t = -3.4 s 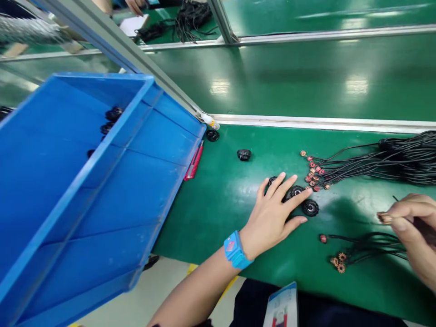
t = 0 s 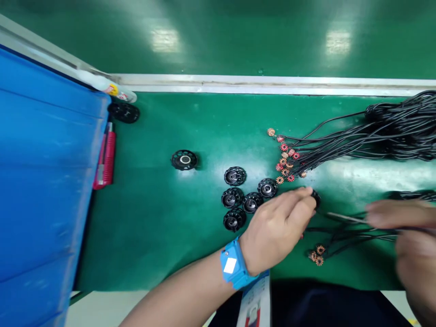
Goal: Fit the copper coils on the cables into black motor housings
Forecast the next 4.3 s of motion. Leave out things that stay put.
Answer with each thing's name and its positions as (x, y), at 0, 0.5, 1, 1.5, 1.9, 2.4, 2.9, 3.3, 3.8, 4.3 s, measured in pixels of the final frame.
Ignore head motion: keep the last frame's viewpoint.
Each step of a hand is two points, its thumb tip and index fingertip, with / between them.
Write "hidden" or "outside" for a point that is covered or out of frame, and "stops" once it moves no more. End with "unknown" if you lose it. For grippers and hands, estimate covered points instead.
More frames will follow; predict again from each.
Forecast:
dark-handled screwdriver: hidden hidden (427, 243) (392, 207) (424, 216) (379, 212) outside (404, 213) (409, 216) (415, 216)
round black motor housing: (312, 199) (310, 178) stops
copper coil on black cable: (313, 199) (310, 178) stops
red coil on black cable: (299, 234) (299, 234) (304, 227) (305, 243) (309, 243) stops
copper coil on black cable: (313, 256) (313, 256) (313, 256) (313, 256) (330, 224) (320, 216) (321, 217) (322, 218) (324, 222) (327, 222)
copper coil on black cable: (320, 250) (320, 250) (320, 250) (320, 250) (325, 223) (316, 212) (315, 210) (313, 212) (315, 219) (314, 213)
left hand: (309, 208)/(316, 203) (298, 244)/(294, 229) (301, 230)/(302, 227) (304, 241)/(302, 243) (319, 241)/(331, 215) (329, 247)/(319, 224) (318, 215)/(315, 214) (320, 218)/(318, 220) (326, 234)/(325, 222) (319, 224)/(315, 214)

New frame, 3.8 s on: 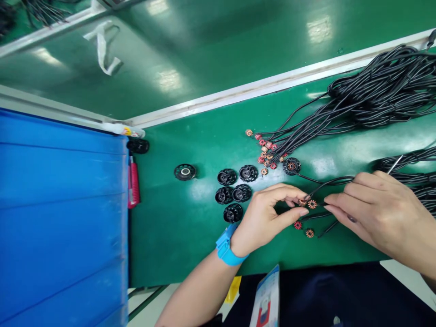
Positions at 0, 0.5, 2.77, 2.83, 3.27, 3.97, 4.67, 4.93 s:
dark-handled screwdriver: (385, 180) (391, 178) hidden hidden hidden (359, 184) (360, 205) (357, 204)
red coil on black cable: (298, 224) (298, 224) (298, 224) (298, 224) (296, 215) (294, 193) (300, 205) (301, 206)
copper coil on black cable: (312, 203) (315, 203) (298, 240) (299, 249) stops
left hand: (311, 213)/(309, 202) (302, 205)/(298, 196) (293, 245)/(297, 246) (295, 261)/(300, 267) (307, 223)/(299, 224) (309, 207)/(299, 190) (302, 215)/(292, 205) (302, 213)/(292, 205)
right hand: (331, 205)/(329, 202) (337, 209)/(338, 209) unknown

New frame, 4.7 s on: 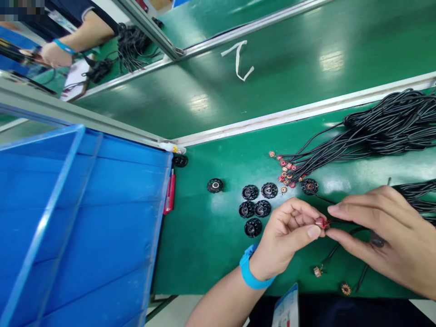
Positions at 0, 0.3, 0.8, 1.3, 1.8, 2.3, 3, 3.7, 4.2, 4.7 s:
dark-handled screwdriver: (380, 227) (378, 226) (373, 224) (378, 235) (402, 184) outside (372, 210) (377, 194) (365, 227) (379, 218)
round black motor housing: (269, 191) (269, 191) (269, 191) (269, 191) (269, 191) (291, 206) (309, 213) (320, 209) stops
red coil on black cable: (322, 223) (322, 224) (321, 223) (323, 228) outside (377, 213) (321, 209) (319, 213) (318, 213) (320, 210)
left hand: (325, 232)/(313, 223) (325, 230)/(313, 222) (322, 232)/(314, 224) (329, 238)/(321, 231) (272, 195)/(266, 181) (289, 210)/(294, 198) (325, 235)/(312, 200) (323, 213)/(315, 212) stops

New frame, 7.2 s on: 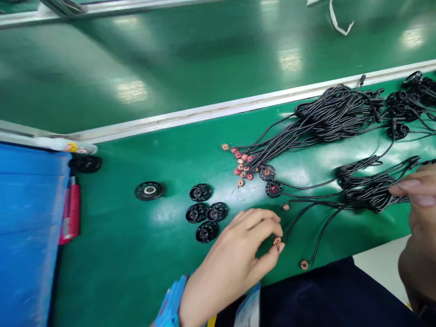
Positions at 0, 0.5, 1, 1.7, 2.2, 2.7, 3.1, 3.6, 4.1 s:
dark-handled screwdriver: hidden (393, 193) (315, 215) (316, 223) (318, 222) (322, 215) (316, 219) (314, 220) (317, 213)
copper coil on black cable: (278, 242) (268, 219) (271, 223) (275, 218) (274, 217) (275, 217) (274, 221) (272, 219) (278, 220)
left hand: (277, 241)/(281, 243) (277, 221)/(273, 221) (281, 240)/(268, 222) (279, 240)/(271, 223) (268, 220)/(270, 220) (275, 228)/(268, 220) (274, 231)/(268, 223) (276, 226)/(272, 219) (279, 227)/(275, 220)

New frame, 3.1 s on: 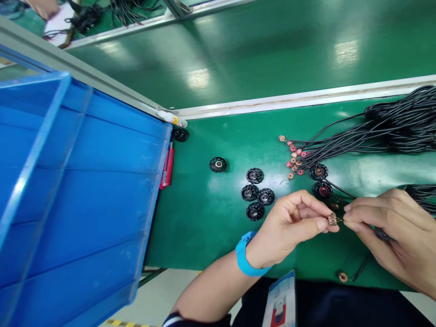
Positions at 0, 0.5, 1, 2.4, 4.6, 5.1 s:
dark-handled screwdriver: (383, 233) (389, 233) (387, 226) hidden hidden (352, 217)
round black motor housing: (266, 197) (266, 197) (266, 197) (280, 204) (310, 209) (311, 208)
copper coil on black cable: (332, 219) (336, 217) (337, 220) (374, 227) (313, 209) (315, 209)
left hand: (337, 229)/(325, 219) (341, 226)/(329, 217) (342, 227)/(331, 218) (285, 213)/(274, 203) (320, 218)/(313, 208) (321, 220)/(313, 209)
right hand: (353, 220)/(348, 222) (344, 222)/(340, 206) (353, 218)/(346, 221) (391, 223)/(381, 223) unknown

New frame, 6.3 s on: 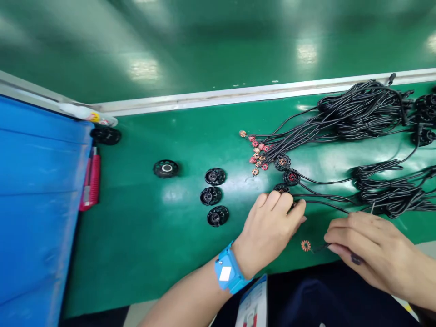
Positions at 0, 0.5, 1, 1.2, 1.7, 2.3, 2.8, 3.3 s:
dark-handled screwdriver: (362, 241) (361, 224) (351, 226) (346, 227) (346, 234) (356, 230) (354, 230) (359, 225)
copper coil on black cable: (306, 245) (306, 215) (303, 219) (301, 216) (304, 224) (306, 226) stops
left hand: (302, 216)/(302, 205) (308, 238)/(301, 209) (306, 235)/(297, 224) (304, 231)/(294, 213) (309, 232)/(307, 227) (311, 239)/(305, 236) (310, 242)/(301, 242) (308, 239)/(298, 239)
right hand: (337, 244)/(322, 239) (334, 219)/(326, 215) (320, 216)/(305, 204) (306, 226)/(310, 213) (306, 228)/(314, 221) (318, 222)/(314, 218) (318, 227)/(318, 230) (321, 229)/(311, 223)

